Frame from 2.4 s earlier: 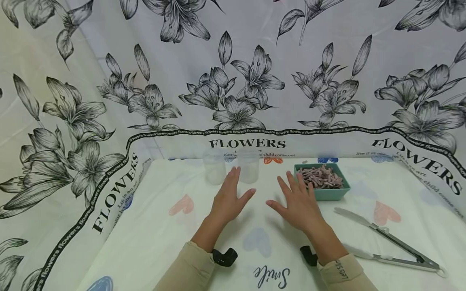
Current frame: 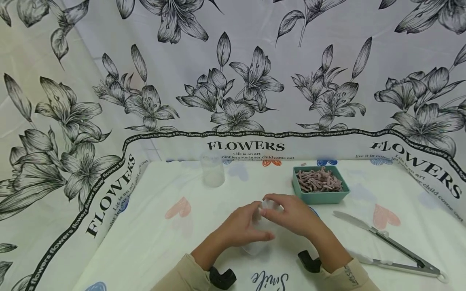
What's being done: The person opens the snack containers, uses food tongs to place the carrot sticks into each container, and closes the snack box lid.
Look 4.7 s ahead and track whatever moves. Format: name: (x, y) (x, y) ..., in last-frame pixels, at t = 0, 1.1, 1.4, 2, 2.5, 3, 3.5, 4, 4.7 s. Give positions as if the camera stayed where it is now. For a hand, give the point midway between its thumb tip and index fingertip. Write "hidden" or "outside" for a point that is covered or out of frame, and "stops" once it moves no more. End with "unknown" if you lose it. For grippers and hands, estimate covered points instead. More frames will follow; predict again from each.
clear plastic jar: (257, 233) (259, 221) (263, 222) (261, 222) (261, 218) (261, 220) (260, 220) (260, 217) (247, 202)
clear round jar lid: (270, 212) (268, 207) (269, 206) (267, 211) (271, 208) (270, 210) (270, 211) (275, 210) (277, 228)
left hand: (266, 220) (266, 219) (267, 212) (269, 219) (264, 217) (263, 218) (262, 220) (260, 217) (246, 202)
right hand: (256, 205) (253, 202) (255, 197) (254, 203) (256, 202) (260, 202) (260, 208) (268, 212) (267, 224)

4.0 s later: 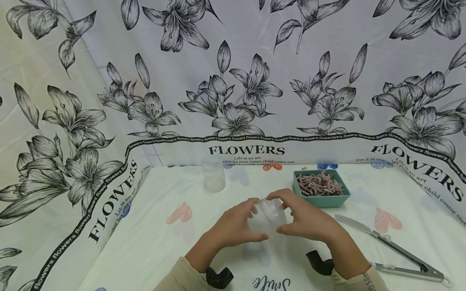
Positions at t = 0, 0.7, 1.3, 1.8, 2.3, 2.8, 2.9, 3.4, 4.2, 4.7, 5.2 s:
clear plastic jar: (261, 220) (248, 205) (250, 198) (252, 183) stops
clear round jar lid: (275, 213) (278, 232) (292, 274) (310, 276) (309, 277) (309, 278) (309, 278) (310, 278) hidden hidden hidden
clear plastic jar: (214, 175) (214, 175) (214, 175) (214, 175) (214, 175) (214, 175) (214, 175) (213, 174) (260, 238) (273, 236) (270, 236)
clear round jar lid: (213, 163) (213, 163) (213, 163) (213, 163) (213, 163) (213, 163) (213, 163) (212, 164) (271, 228) (283, 226) (281, 227)
left hand: (261, 220) (247, 205) (249, 199) (247, 183) (248, 184) (233, 170) (218, 166) (206, 169) (260, 238) (282, 239) (273, 240)
right hand: (268, 215) (267, 227) (288, 279) (309, 281) (308, 284) (307, 284) (305, 284) (304, 281) (265, 225) (269, 217) (268, 222)

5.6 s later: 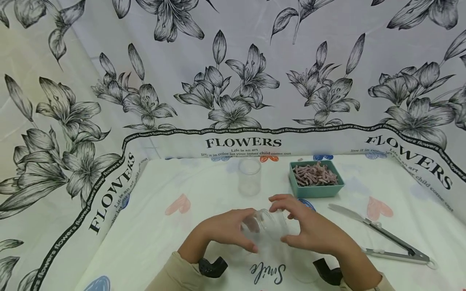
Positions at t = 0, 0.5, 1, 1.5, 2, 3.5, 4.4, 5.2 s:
clear plastic jar: (257, 227) (226, 196) (228, 197) (228, 195) (228, 195) (233, 198) (270, 203) (270, 199)
clear round jar lid: (277, 224) (271, 249) (274, 262) stops
metal food tongs with white tips: (378, 240) (378, 240) (378, 240) (378, 240) (372, 236) (349, 172) (356, 160) (322, 179)
bunch of purplish snack sticks: hidden hidden hidden hidden hidden hidden (318, 158) (275, 178)
left hand: (256, 234) (225, 195) (228, 194) (227, 196) (227, 196) (232, 198) (268, 202) (268, 199)
right hand: (271, 227) (263, 252) (280, 246) (376, 232) (365, 235) (348, 172) (360, 164) (324, 185)

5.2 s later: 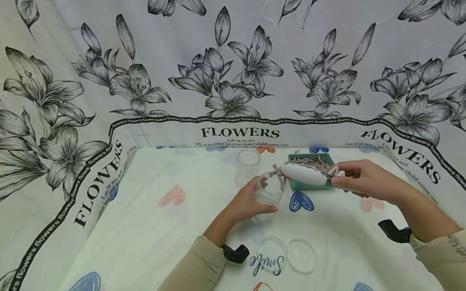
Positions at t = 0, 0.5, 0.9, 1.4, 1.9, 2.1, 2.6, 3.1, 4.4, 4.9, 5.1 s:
metal food tongs with white tips: (328, 175) (320, 182) (327, 170) (349, 172) (346, 170) (349, 166) (351, 163) (348, 161) (306, 177) (309, 179) (310, 179)
bunch of purplish snack sticks: (277, 173) (275, 185) hidden hidden hidden hidden hidden hidden hidden hidden hidden
bunch of purplish snack sticks: hidden hidden hidden hidden hidden hidden (314, 160) (311, 159) (271, 184) stops
right hand: (328, 181) (321, 186) (330, 174) (353, 172) (348, 170) (351, 167) (355, 162) (350, 162) (307, 182) (310, 185) (312, 184)

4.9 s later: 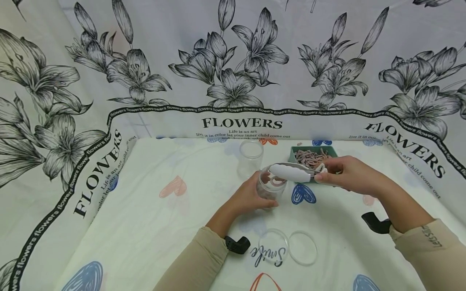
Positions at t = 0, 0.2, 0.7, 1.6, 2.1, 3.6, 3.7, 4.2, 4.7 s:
metal food tongs with white tips: (313, 173) (314, 173) (314, 173) (310, 173) (344, 157) (348, 161) (350, 161) (358, 155) (354, 158)
bunch of purplish snack sticks: hidden hidden hidden hidden hidden (309, 157) (311, 156) (319, 150) (315, 151)
right hand: (315, 178) (317, 178) (315, 177) (311, 175) (346, 156) (347, 165) (350, 163) (359, 158) (357, 159)

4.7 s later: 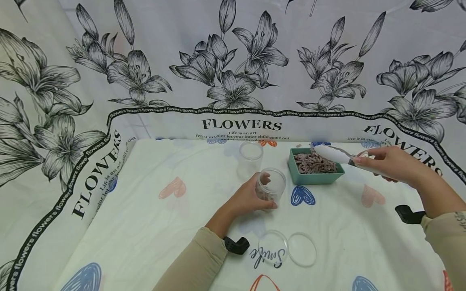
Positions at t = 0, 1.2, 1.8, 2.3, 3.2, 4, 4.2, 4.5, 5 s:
metal food tongs with white tips: (352, 158) (350, 155) (336, 159) (315, 170) (314, 168) (337, 164) (331, 163) (330, 162) (337, 160)
bunch of purplish snack sticks: (315, 152) (312, 150) (290, 155) (271, 171) hidden hidden hidden hidden hidden
right hand: (356, 160) (350, 159) (337, 165) (315, 175) (317, 168) (339, 162) (333, 162) (329, 160) (337, 160)

